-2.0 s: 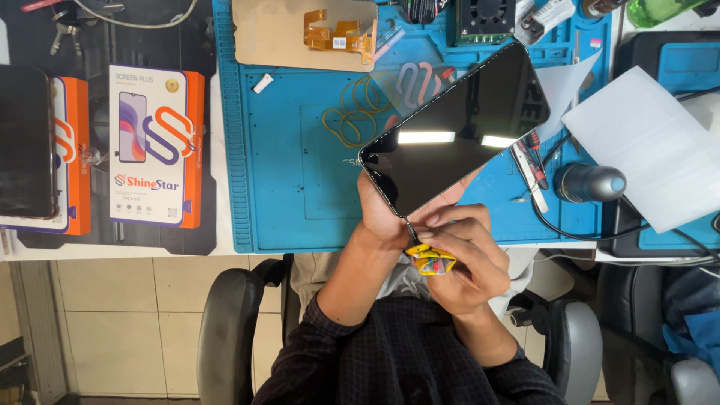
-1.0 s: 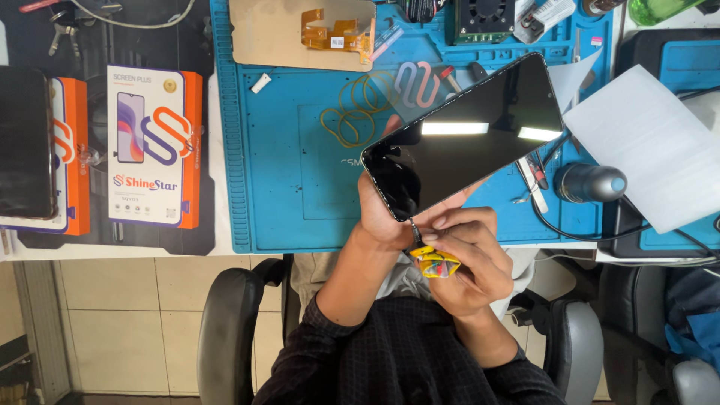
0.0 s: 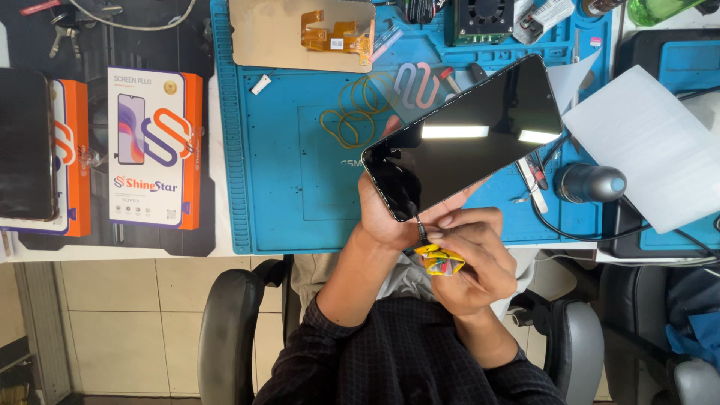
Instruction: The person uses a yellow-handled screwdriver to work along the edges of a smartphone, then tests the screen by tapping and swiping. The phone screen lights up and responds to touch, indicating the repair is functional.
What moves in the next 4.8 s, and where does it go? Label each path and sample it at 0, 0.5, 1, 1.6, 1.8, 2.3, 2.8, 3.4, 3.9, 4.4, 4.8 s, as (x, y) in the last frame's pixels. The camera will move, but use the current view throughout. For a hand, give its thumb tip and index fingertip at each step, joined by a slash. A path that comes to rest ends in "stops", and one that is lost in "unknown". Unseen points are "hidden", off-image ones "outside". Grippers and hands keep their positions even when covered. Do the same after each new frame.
black smartphone: (461, 137) (459, 139) (460, 141) (463, 143) (463, 143) (461, 143) (461, 144) (461, 146) (462, 147) stops
yellow glue tube with metal tip: (438, 258) (433, 258) (439, 257) (445, 256) (454, 251) (455, 249) (456, 251) (464, 248) (472, 245) (470, 248) (480, 247)
left hand: (381, 139)/(420, 130) (382, 130)/(456, 128) (378, 135)/(444, 137) (380, 134)/(444, 140) (379, 140)/(445, 126) (376, 135)/(432, 130) (383, 130)/(451, 130) (378, 138)/(421, 126) (371, 144)/(433, 142) (376, 136)/(440, 137) (375, 140)/(439, 141)
right hand: (417, 241)/(436, 231) (414, 244)/(436, 233) (421, 244)/(439, 232) (427, 240)/(446, 232) (434, 236)/(450, 225) (436, 238)/(453, 225) (437, 239)/(456, 228) (446, 233)/(464, 224) (452, 228)/(469, 221) (454, 236)/(470, 224) (456, 231)/(479, 222)

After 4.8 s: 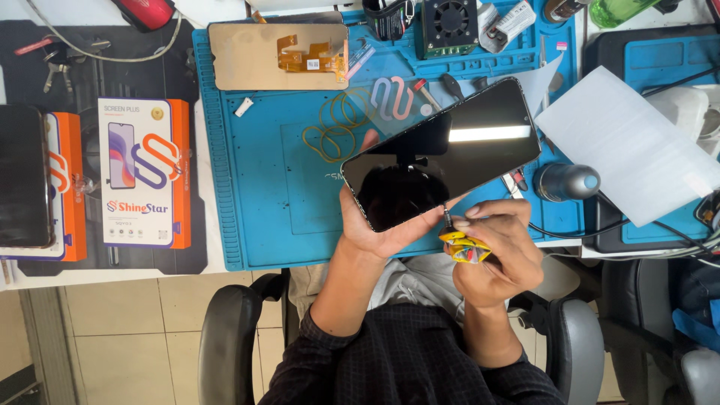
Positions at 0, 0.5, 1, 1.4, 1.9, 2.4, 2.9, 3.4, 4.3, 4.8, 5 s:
yellow glue tube with metal tip: (465, 245) (464, 247) (465, 248) (470, 245) (477, 244) (483, 241) (483, 243) (493, 240) (498, 238) stops
left hand: (357, 148)/(418, 145) (355, 151)/(410, 137) (348, 153)/(417, 133) (350, 152)/(414, 142) (360, 142)/(425, 142) (356, 143)/(428, 138) stops
right hand: (441, 231)/(462, 221) (442, 235)/(465, 222) (444, 236)/(464, 223) (451, 233)/(470, 221) (455, 231)/(477, 218) (469, 229)/(485, 216) (464, 231)/(482, 218) (477, 227)/(493, 215) (479, 223)/(499, 211) (479, 233)/(499, 214) (481, 225)/(502, 213)

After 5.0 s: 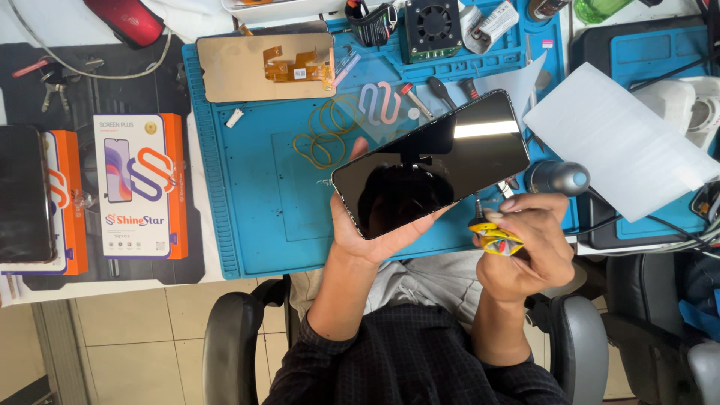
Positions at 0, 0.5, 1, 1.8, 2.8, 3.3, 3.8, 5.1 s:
black smartphone: (431, 164) (432, 165) (430, 166) (430, 167) (389, 169) stops
yellow glue tube with metal tip: (495, 237) (503, 236) (498, 237) (574, 224) (480, 259) (461, 251) stops
left hand: (354, 145)/(421, 142) (356, 145)/(423, 145) (357, 146)/(418, 145) (354, 150)/(413, 136) (352, 132)/(453, 110) (336, 135)/(452, 109) (332, 136)/(448, 112) (320, 137)/(448, 116)
right hand: (475, 224)/(495, 210) (484, 222)/(501, 210) (482, 232)/(501, 214) (558, 235)/(573, 202) (451, 243)/(477, 231) (447, 232)/(460, 228) stops

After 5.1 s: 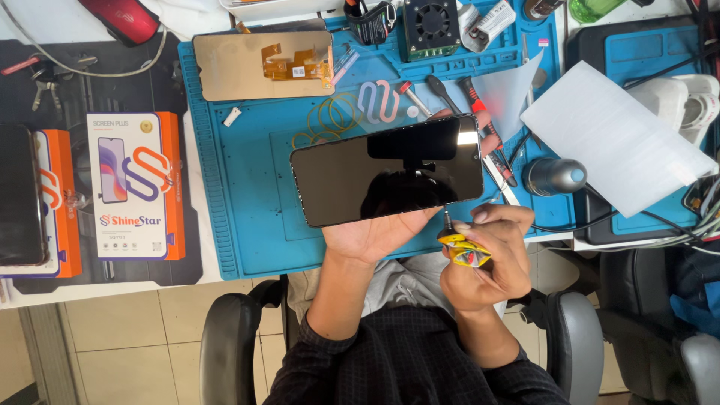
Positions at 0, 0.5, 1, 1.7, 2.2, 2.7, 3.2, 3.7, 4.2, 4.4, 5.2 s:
black smartphone: (387, 170) (388, 170) (388, 171) (388, 170) (386, 171) (387, 170) (386, 171) (384, 171) (384, 176) (383, 174) (384, 195)
yellow glue tube with metal tip: (464, 249) (474, 246) (485, 246) (489, 245) (484, 246) (493, 246) (483, 247) (494, 246) (537, 245) (553, 243) (533, 242)
left hand: (319, 135)/(447, 113) (322, 133)/(448, 112) (325, 131)/(449, 113) (324, 133)/(448, 112) (333, 136)/(444, 114) (336, 136)/(445, 120) (330, 138)/(446, 117) (343, 137)/(448, 117) (339, 140)/(447, 126) (342, 141)/(439, 126) (323, 140)/(441, 127)
right hand: (447, 233)/(463, 226) (459, 229)/(474, 223) (462, 229)/(481, 220) (469, 231)/(486, 219) (461, 231)/(484, 221) (470, 235)/(490, 219) (459, 233)/(483, 225) (469, 237)/(491, 219) (516, 256)/(528, 223) (546, 260)/(540, 223) (525, 239)/(507, 221)

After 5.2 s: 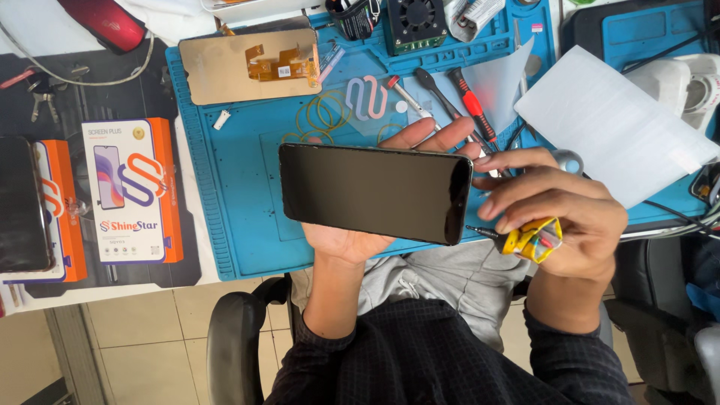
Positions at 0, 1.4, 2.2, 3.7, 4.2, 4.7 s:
yellow glue tube with metal tip: (529, 240) (510, 258) (511, 255) (513, 262) stops
left hand: (311, 139)/(431, 122) (307, 133)/(426, 122) (306, 135)/(429, 125) (303, 143)/(429, 136) stops
right hand: (519, 237)/(503, 218) (497, 258)/(487, 223) (504, 256)/(497, 224) (507, 264)/(496, 225) (504, 261)/(496, 223) (499, 263)/(490, 228)

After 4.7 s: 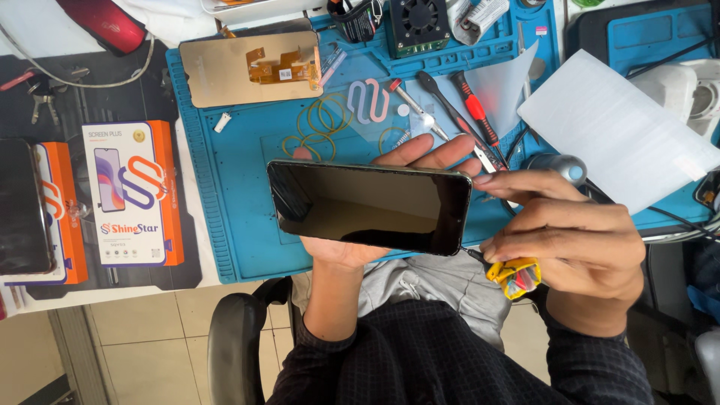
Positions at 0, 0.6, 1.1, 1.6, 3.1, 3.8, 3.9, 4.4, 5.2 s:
black smartphone: (370, 207) (356, 184) (342, 203) (330, 220) (327, 213) (340, 211) (345, 215) (356, 217) (360, 220)
yellow glue tube with metal tip: (512, 275) (544, 272) (542, 230) (465, 242) (545, 160) (515, 174) (513, 174) (502, 171) (471, 200)
small white cap: (223, 123) (223, 123) (223, 123) (223, 123) (223, 123) (223, 123) (223, 123) (223, 123) (238, 128)
left hand: (302, 146)/(430, 136) (281, 153)/(398, 107) (252, 200)/(338, 101) (273, 246)/(312, 186) (229, 223)/(291, 214) (242, 221)/(284, 210) (248, 226)/(287, 215) (272, 223)/(299, 227) (245, 126)/(236, 123)
right hand: (500, 270)/(491, 235) (550, 285)/(518, 241) (544, 244)/(523, 219) (484, 238)/(438, 215) (535, 172)/(559, 144) (504, 183)/(526, 152) (501, 184)/(523, 153) (491, 181)/(513, 152) (476, 219)/(460, 180)

